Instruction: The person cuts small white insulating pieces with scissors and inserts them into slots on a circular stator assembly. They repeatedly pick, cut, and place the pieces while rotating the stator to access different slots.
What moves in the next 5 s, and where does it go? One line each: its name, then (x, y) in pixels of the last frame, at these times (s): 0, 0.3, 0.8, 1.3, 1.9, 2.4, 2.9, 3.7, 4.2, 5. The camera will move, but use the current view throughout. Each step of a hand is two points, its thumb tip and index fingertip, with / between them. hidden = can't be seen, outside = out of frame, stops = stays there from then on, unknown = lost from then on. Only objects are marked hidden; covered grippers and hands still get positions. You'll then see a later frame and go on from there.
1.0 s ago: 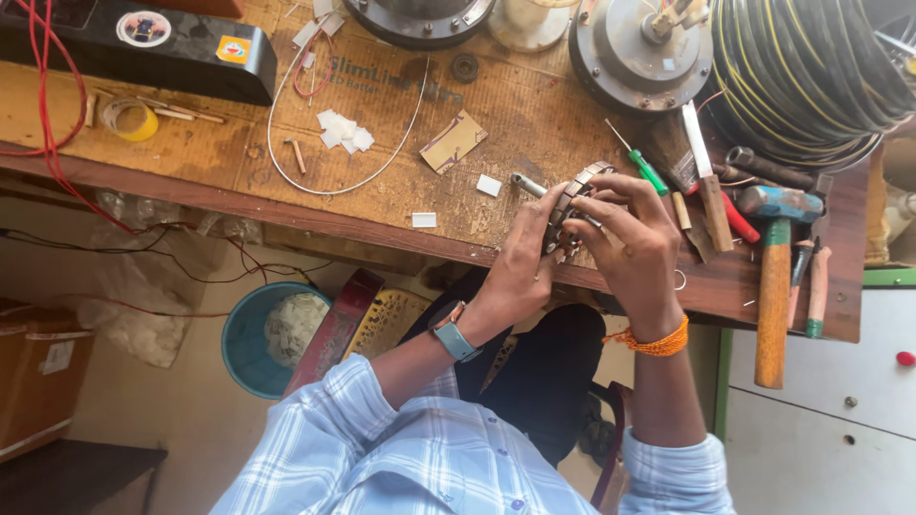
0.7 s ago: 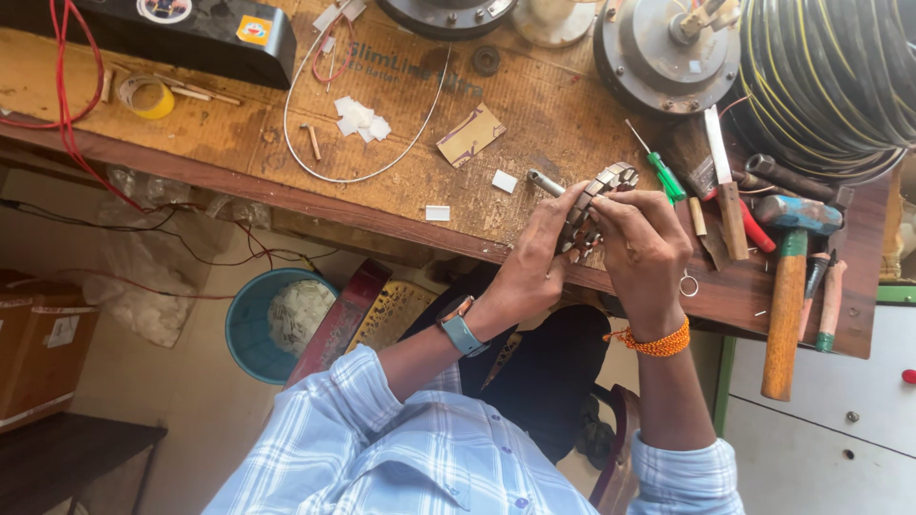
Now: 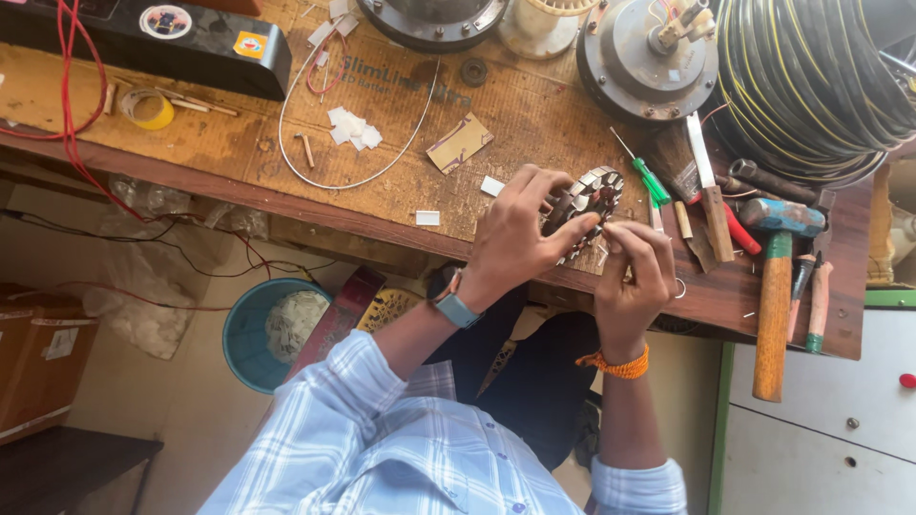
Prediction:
steel scissors: (661, 242) (661, 242) (661, 242) (661, 242) (661, 242) (661, 242) (661, 242) (649, 294) (557, 370) (549, 371)
small white insulating piece: (428, 217) (428, 217) (428, 217) (428, 217) (428, 217) (428, 217) (429, 217) (499, 281) (557, 330) (546, 328)
left hand: (588, 221)/(569, 182) (585, 197)/(570, 186) (569, 224)/(568, 178) (571, 221)/(571, 181) (571, 216)/(573, 182) (573, 218)/(572, 180) (432, 248)/(431, 206) (495, 284)/(500, 270) (561, 325)/(566, 320) (552, 322)/(554, 320)
right hand: (612, 233)/(611, 221) (617, 253)/(611, 245) (595, 234)/(604, 204) (588, 236)/(593, 189) (606, 219)/(593, 190) (610, 218)/(596, 188) (675, 288)/(667, 268) (633, 338)/(668, 302) (519, 424)/(521, 385) (523, 446)/(510, 391)

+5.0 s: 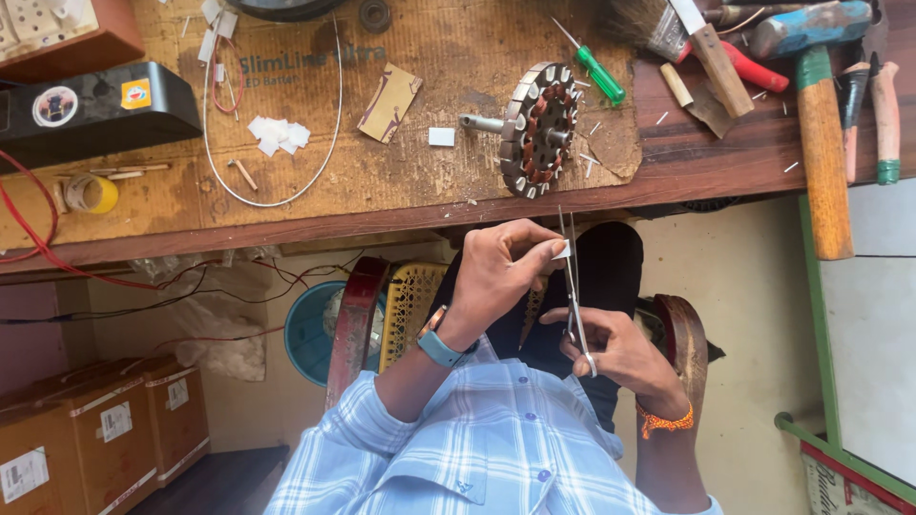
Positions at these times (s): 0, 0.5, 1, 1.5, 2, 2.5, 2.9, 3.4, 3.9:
steel scissors: (572, 293) (582, 297) (586, 298) (589, 291) (592, 292) (598, 288) (634, 269) (677, 78) (640, 90)
small white insulating piece: (563, 249) (571, 254) (577, 256) (578, 255) (580, 257) (586, 256) (586, 243) (514, 262) hidden
left hand: (557, 244)/(560, 240) (566, 247)/(569, 247) (573, 248)/(577, 246) (577, 245)/(579, 249) (580, 246)/(580, 250) (587, 246)/(586, 251) (572, 232)/(579, 236) (504, 263)/(504, 257) (523, 273)/(534, 271)
right hand: (568, 374)/(547, 322) (582, 379)/(552, 320) (582, 379)/(557, 322) (580, 374)/(562, 320) (583, 372)/(567, 322) (586, 365)/(576, 329) (619, 316)/(613, 292) (666, 129)/(694, 98) (652, 130)/(661, 120)

